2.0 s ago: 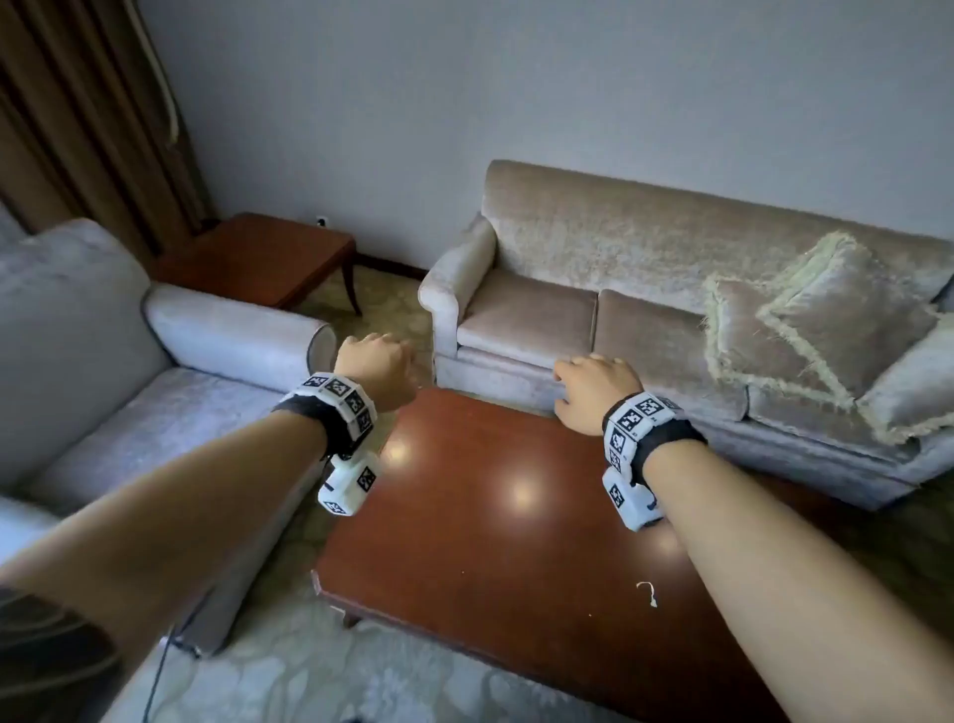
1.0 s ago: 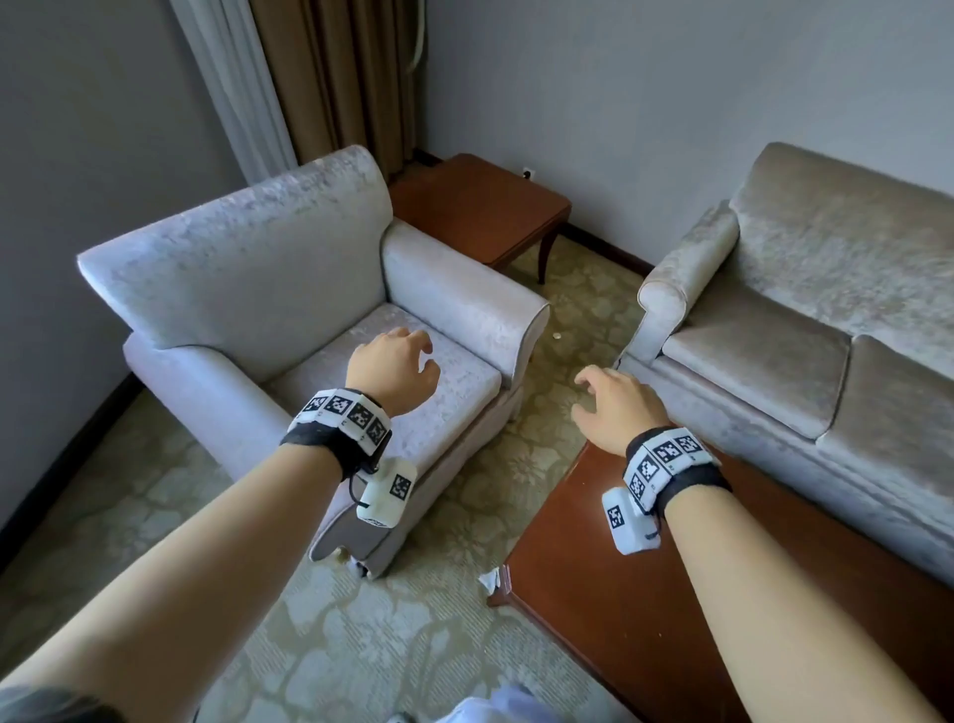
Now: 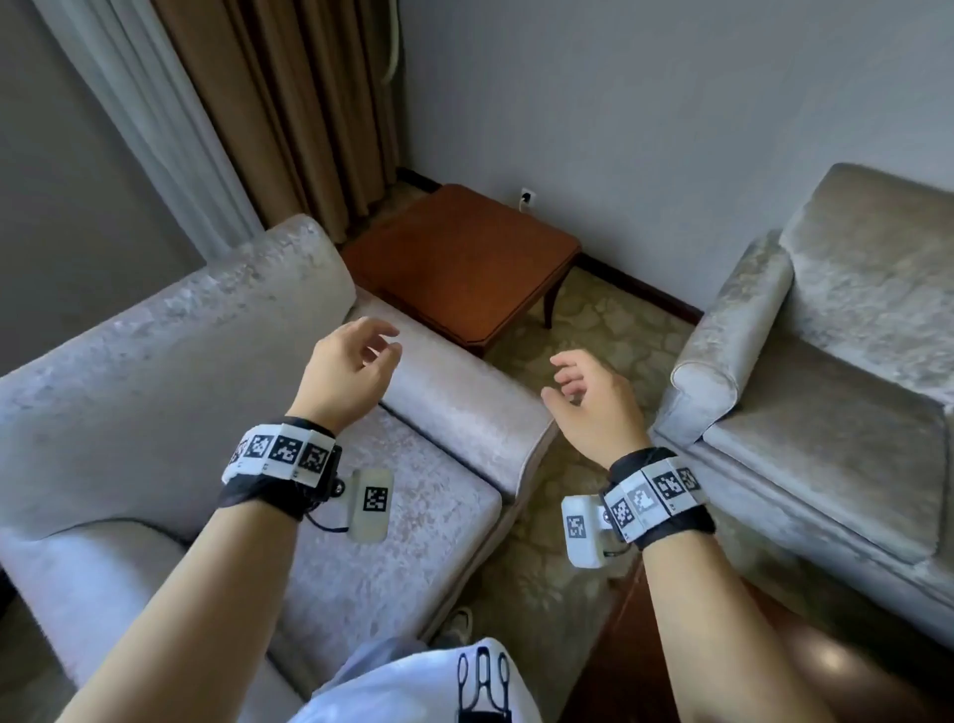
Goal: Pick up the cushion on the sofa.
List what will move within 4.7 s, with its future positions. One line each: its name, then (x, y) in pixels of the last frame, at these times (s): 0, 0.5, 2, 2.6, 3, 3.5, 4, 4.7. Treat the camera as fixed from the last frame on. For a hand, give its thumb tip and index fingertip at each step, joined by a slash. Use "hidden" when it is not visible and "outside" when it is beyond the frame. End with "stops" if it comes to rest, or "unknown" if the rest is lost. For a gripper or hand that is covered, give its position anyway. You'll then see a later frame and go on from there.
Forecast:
left hand: (395, 348)/(399, 339) (659, 227)/(657, 221) outside outside outside outside outside outside
right hand: (549, 393)/(549, 366) (775, 320)/(784, 301) outside outside outside outside outside outside

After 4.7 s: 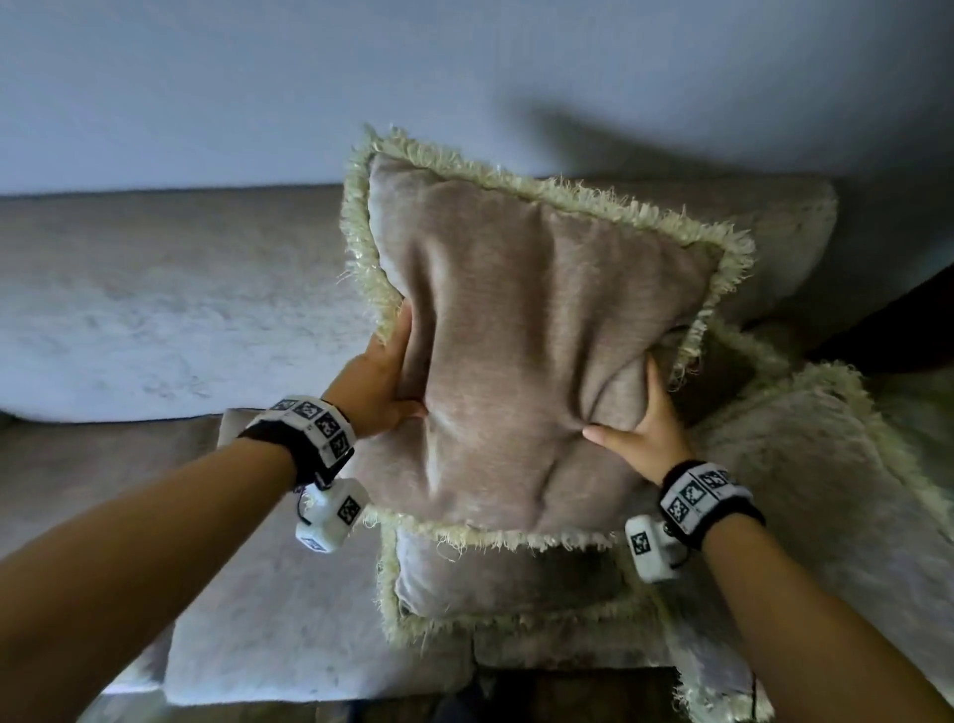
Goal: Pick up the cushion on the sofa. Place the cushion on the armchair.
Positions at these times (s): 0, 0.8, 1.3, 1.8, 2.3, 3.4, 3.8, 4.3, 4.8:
pink velvet fringed cushion: (525, 350) outside outside hidden hidden hidden outside outside outside
left hand: (424, 412)/(407, 297) outside unknown
right hand: (582, 432)/(637, 346) outside outside outside unknown

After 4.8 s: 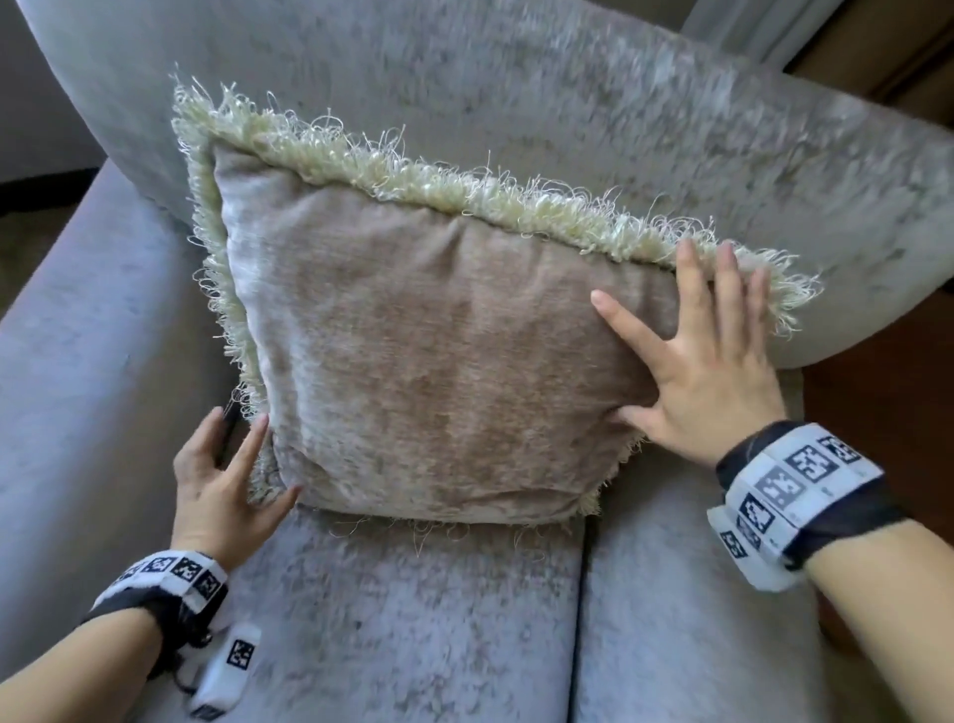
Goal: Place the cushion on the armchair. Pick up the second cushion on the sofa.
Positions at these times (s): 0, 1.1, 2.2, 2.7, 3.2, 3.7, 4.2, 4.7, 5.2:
pink velvet fringed cushion: (455, 335) (437, 342) (495, 268) (484, 287) (518, 339) (518, 339) hidden hidden hidden
left hand: (300, 483)/(264, 420) (304, 492)/(317, 412) (247, 375)/(287, 282) (195, 445)/(258, 308) (313, 439)/(374, 205) unknown
right hand: (611, 421)/(605, 290) (644, 416)/(585, 308) (654, 465)/(660, 355) (679, 471)/(693, 380) outside unknown

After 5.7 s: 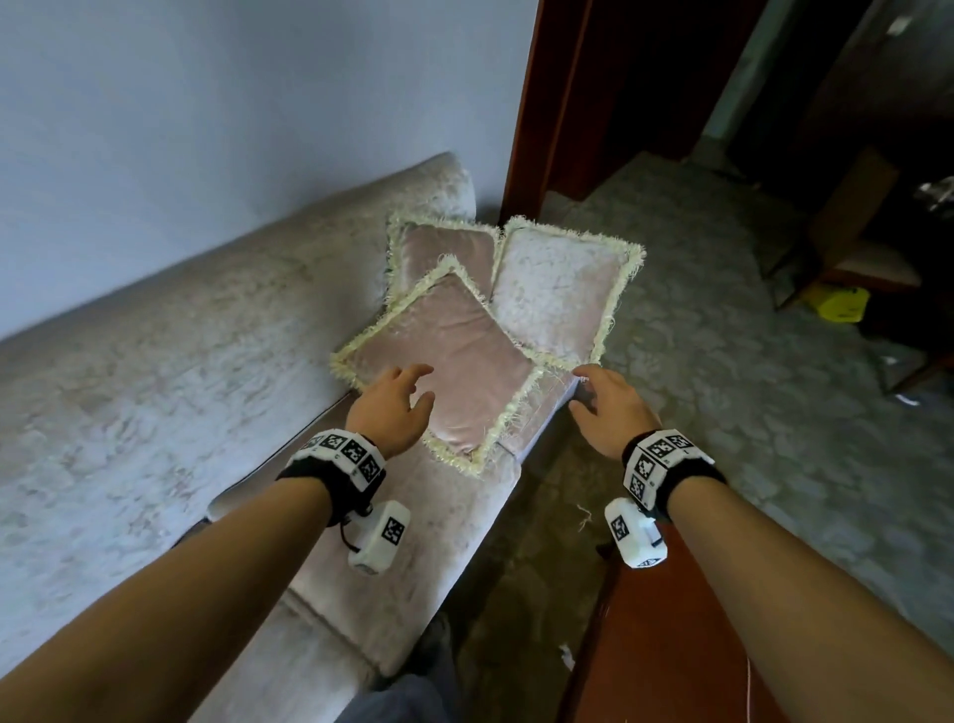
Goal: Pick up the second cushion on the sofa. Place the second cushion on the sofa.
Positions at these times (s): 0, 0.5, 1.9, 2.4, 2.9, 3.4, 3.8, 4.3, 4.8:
pink velvet fringed cushion: (444, 362) (444, 362) (443, 361) (448, 354) (417, 330) (345, 361) (212, 422) outside outside
left hand: (433, 391)/(430, 369) (469, 292)/(465, 278) (438, 398)/(391, 370) (433, 399)/(405, 355) (402, 385)/(371, 335) (312, 451)/(273, 385) (176, 547)/(95, 482) outside outside
right hand: (574, 404)/(573, 373) (567, 292)/(565, 276) (490, 353)/(469, 319) (500, 343)/(477, 321) (476, 321)/(451, 296) (418, 345)/(386, 310) (311, 379)/(264, 340) (163, 450)/(100, 415) (94, 537)/(60, 487)

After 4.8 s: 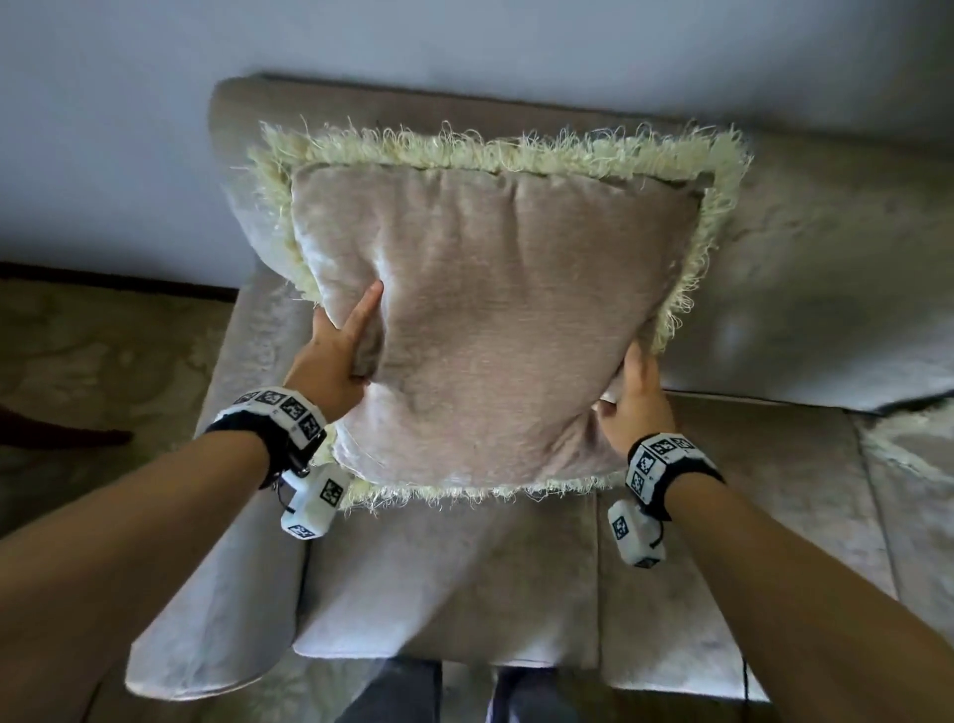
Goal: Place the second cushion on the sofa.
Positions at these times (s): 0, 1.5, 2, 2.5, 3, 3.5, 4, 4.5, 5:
pink velvet fringed cushion: (495, 321) (483, 325) (473, 321) (478, 325) (477, 232) (467, 284) (471, 298) (464, 312) (442, 315)
left hand: (356, 380)/(379, 282) (400, 446)/(371, 386) (391, 427)/(380, 382) (351, 440)/(358, 375) (310, 351)/(314, 283) (318, 377)/(339, 322) (310, 390)/(327, 322) (323, 395)/(326, 341) (383, 401)/(386, 361)
right hand: (602, 405)/(625, 336) (580, 351)/(549, 283) (579, 333)/(547, 289) (610, 393)/(582, 321) (623, 374)/(632, 296) (584, 404)/(586, 337) (597, 412)/(594, 346) (572, 388)/(585, 323) (620, 431)/(638, 380)

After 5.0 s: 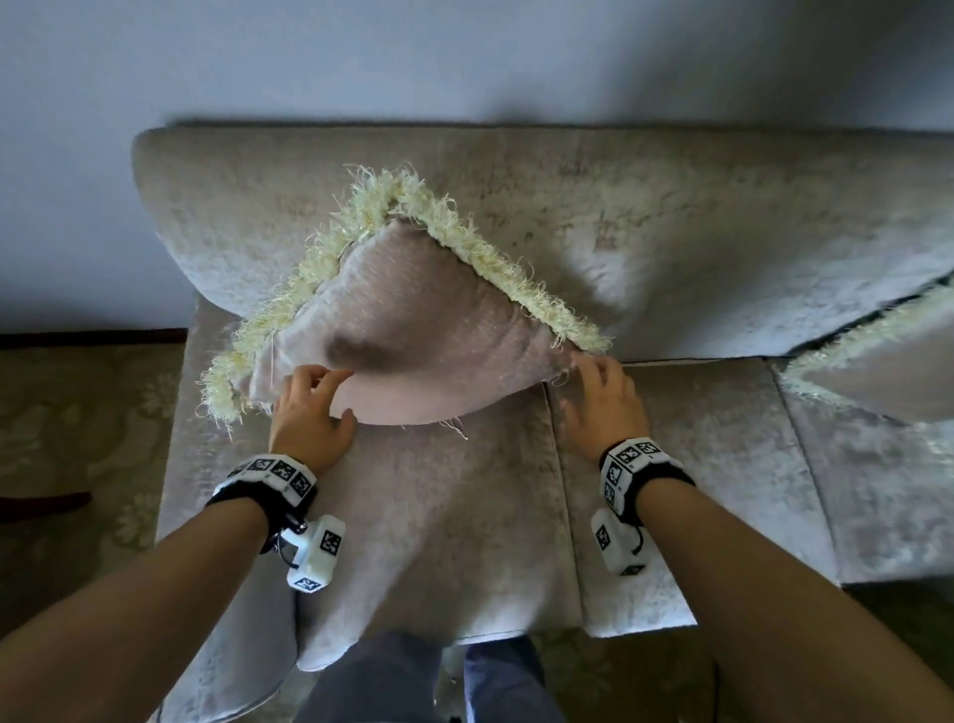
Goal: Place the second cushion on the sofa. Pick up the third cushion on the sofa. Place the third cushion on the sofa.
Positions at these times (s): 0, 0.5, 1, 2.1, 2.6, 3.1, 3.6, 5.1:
pink velvet fringed cushion: (891, 370) (891, 370) (891, 370) (891, 370) (912, 326) (922, 324) (879, 344) (880, 338)
left hand: (350, 415)/(348, 378) (607, 427)/(617, 380) outside outside (929, 376)/outside (926, 364)/outside (907, 381)/(927, 324) (929, 433)/outside
right hand: (566, 407)/(574, 361) (784, 464)/(797, 419) outside outside outside outside outside outside

